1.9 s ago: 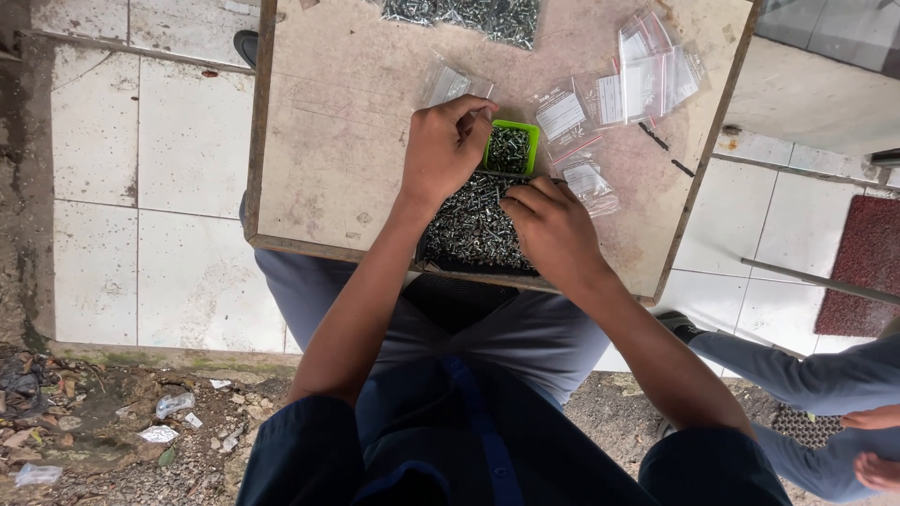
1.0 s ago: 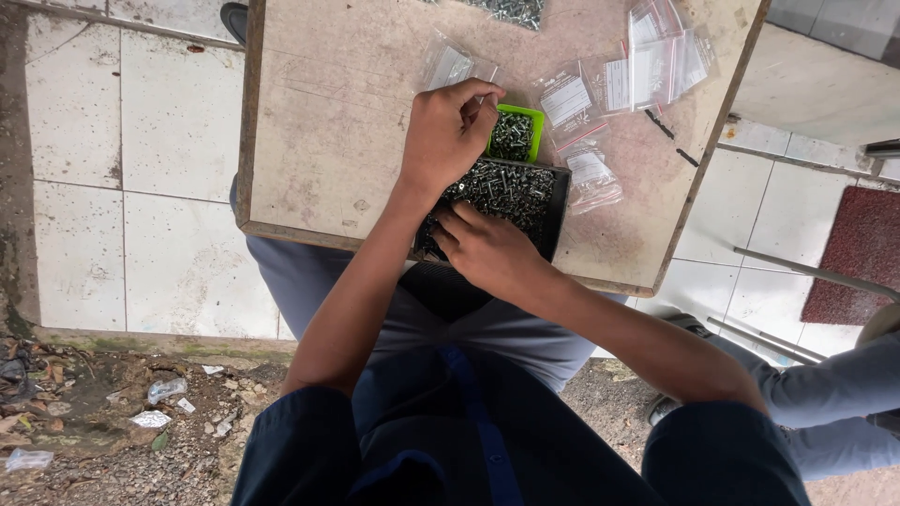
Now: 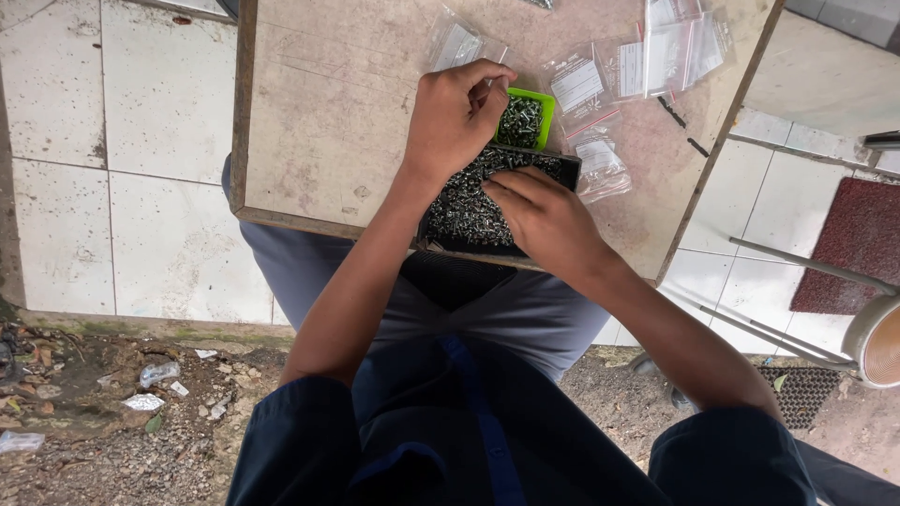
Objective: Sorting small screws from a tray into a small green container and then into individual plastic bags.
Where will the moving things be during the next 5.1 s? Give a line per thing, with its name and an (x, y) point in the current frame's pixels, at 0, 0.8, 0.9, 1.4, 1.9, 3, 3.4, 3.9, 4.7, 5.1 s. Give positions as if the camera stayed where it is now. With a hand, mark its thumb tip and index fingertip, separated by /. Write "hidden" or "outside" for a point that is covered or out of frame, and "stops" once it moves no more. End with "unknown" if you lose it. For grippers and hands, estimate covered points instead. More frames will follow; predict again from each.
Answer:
pinch of small screws: hidden hidden hidden hidden hidden (488, 227) (549, 179) (531, 101) (538, 95) (604, 128)
left hand: (502, 81)/(516, 82) (503, 82)/(517, 83) (503, 83)/(516, 82) (504, 86)/(517, 85) (505, 83)/(517, 85) (505, 82)/(516, 80) (472, 70)/(493, 62) (458, 54)/(474, 57) (482, 70)/(498, 61) (491, 85)/(501, 75)
right hand: (503, 195)/(483, 185) (496, 235)/(493, 208) (499, 232)/(494, 203) (510, 216)/(503, 199) (545, 199)/(545, 216) (505, 225)/(497, 232) (550, 180)/(551, 168) (529, 102)/(531, 90) (547, 102)/(537, 83) (611, 133)/(613, 110)

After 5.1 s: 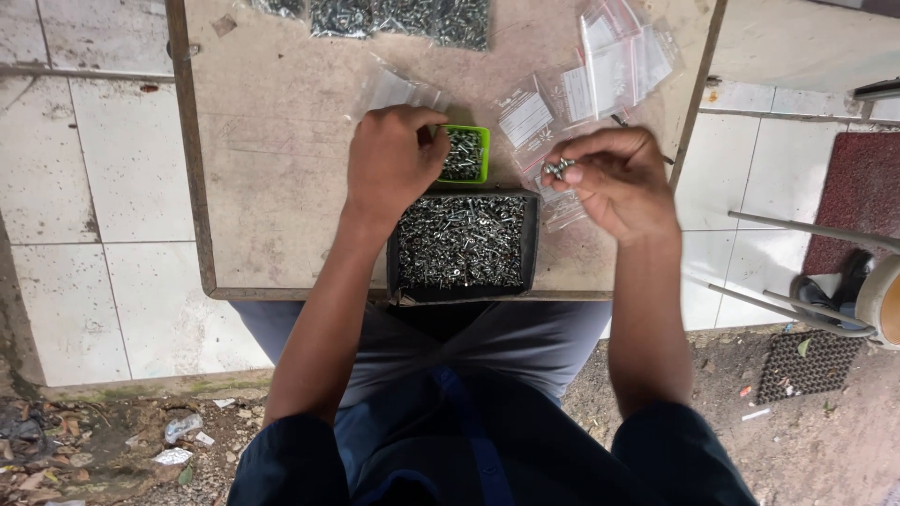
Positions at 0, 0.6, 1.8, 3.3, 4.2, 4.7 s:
small green container: (463, 155) (463, 155) (463, 155) (447, 165) (447, 164) (452, 174)
black tray of screws: (464, 247) (472, 252) (477, 263) (471, 267) stops
left hand: (443, 133)/(451, 122) (472, 201)/(464, 203) (524, 226)/(535, 222) (464, 190)/(447, 124) stops
right hand: (564, 172)/(563, 150) (549, 199)/(550, 254) (559, 237)/(570, 274) (472, 144)/(459, 130) (467, 133)/(451, 109) (489, 139)/(461, 120)

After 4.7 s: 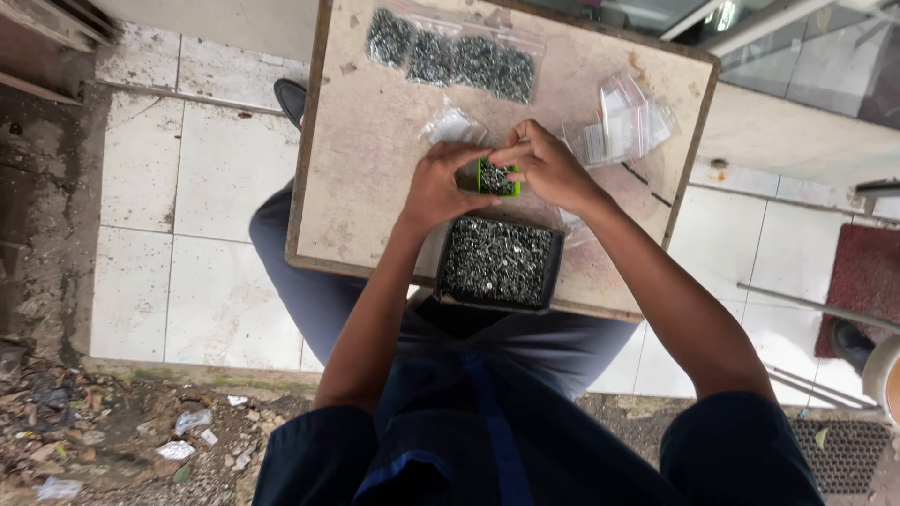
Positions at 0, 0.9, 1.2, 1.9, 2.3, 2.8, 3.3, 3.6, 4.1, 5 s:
small green container: (499, 176) (511, 173) (532, 176) (548, 155) (548, 155) (548, 155) (548, 155) (548, 155) (548, 155) hidden
clear zip bag: (453, 126) (444, 123) (456, 140) (496, 187) (506, 191) (503, 184) (503, 185) (501, 189) (508, 179) (499, 181)
left hand: (505, 198)/(495, 149) (451, 158)/(457, 152) (454, 154)/(462, 148) (535, 208)/(535, 155) (500, 209)/(530, 163) (484, 183)/(483, 183) (497, 201)/(516, 156) (506, 205)/(529, 162) (496, 176)/(496, 182) (489, 185)/(510, 156)
right hand: (526, 162)/(506, 147) (500, 198)/(497, 146) (504, 195)/(527, 147) (520, 177)/(517, 173) (515, 192)/(518, 164) (518, 188)/(523, 168) (511, 188)/(517, 168) (505, 182)/(513, 161) (524, 180)/(528, 154) (519, 171)/(515, 174)

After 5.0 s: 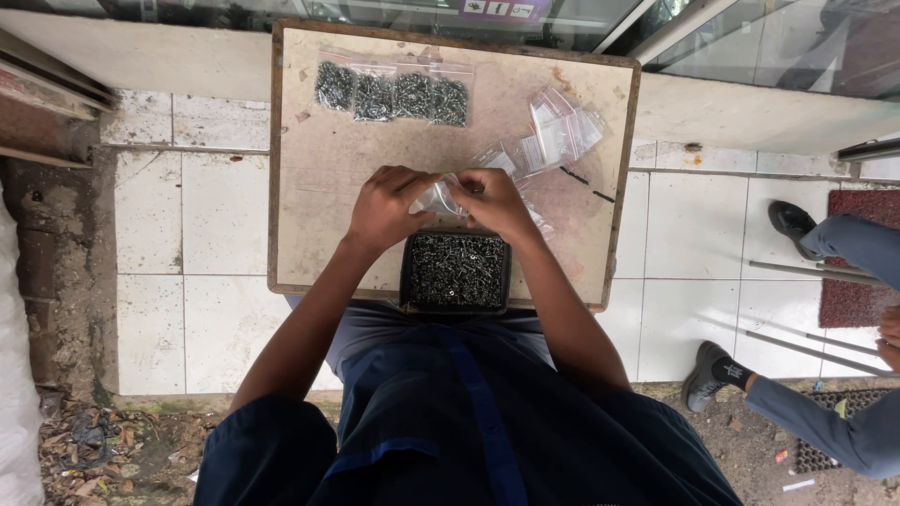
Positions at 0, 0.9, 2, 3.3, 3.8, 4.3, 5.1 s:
small green container: hidden (457, 191) (457, 191) (459, 195) (455, 198) (454, 198) (436, 196)
clear zip bag: (440, 200) (426, 206) (413, 196) (435, 198) (425, 195) stops
left hand: (431, 204)/(442, 178) (415, 211)/(431, 188) (422, 203)/(414, 177) (429, 211)/(438, 182) (435, 214)/(427, 172) (429, 204)/(427, 177) (434, 205)/(421, 178)
right hand: (448, 190)/(447, 194) (461, 180)/(466, 165) (457, 217)/(468, 165) (455, 203)/(474, 164) (458, 205)/(476, 166) (454, 206)/(474, 167) (444, 201)/(462, 161)

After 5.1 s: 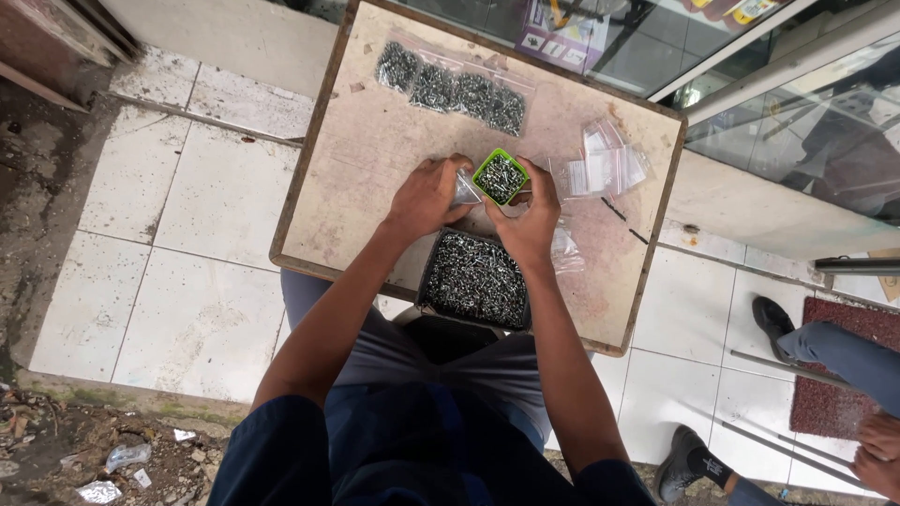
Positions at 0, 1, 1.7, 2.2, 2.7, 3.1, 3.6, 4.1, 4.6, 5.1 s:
small green container: (499, 177) (500, 178) (490, 182) (483, 178) (485, 179) (477, 173) (477, 166) (490, 168) stops
left hand: (470, 205)/(468, 170) (474, 196)/(485, 166) (473, 201)/(482, 165) (471, 196)/(467, 165) (471, 194)/(469, 163) (473, 193)/(467, 157) stops
right hand: (488, 198)/(522, 157) (497, 202)/(516, 158) (494, 200)/(487, 158) (498, 196)/(474, 160) (493, 190)/(475, 172) (489, 185)/(465, 176) (487, 178)/(464, 168) (500, 177)/(482, 162) (494, 178)/(494, 162) (483, 180)/(479, 176)

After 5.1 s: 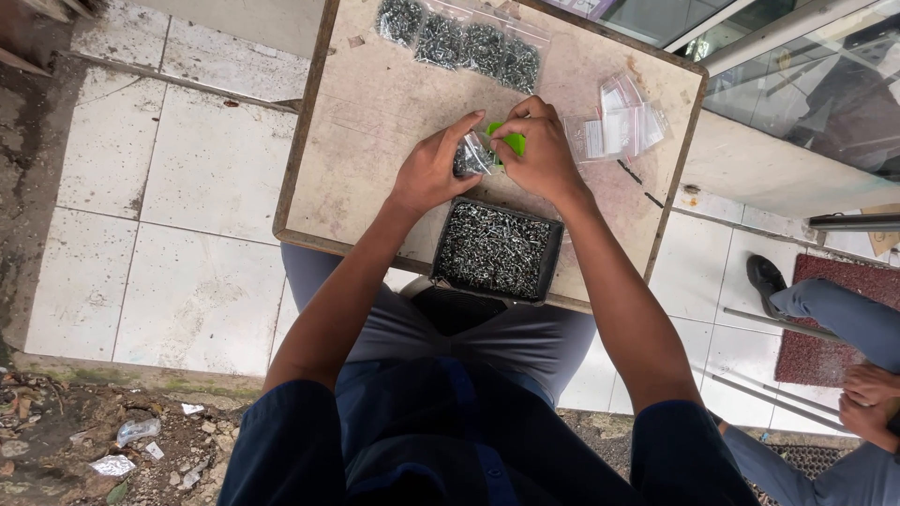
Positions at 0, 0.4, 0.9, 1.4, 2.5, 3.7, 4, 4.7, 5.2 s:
left hand: (483, 168)/(482, 113) (488, 174)/(473, 96) (493, 181)/(488, 126) (485, 163)/(467, 153) (446, 144)/(442, 151) (469, 155)/(462, 156) (452, 150)/(444, 153) (456, 155)/(456, 154) (458, 159)/(460, 155)
right hand: (497, 144)/(493, 140) (509, 128)/(504, 127) (504, 133)/(503, 131) (493, 158)/(492, 147) (495, 154)/(491, 152) (489, 158)/(490, 158) (494, 158)/(494, 160) (496, 162)/(495, 164) (500, 162)/(501, 164)

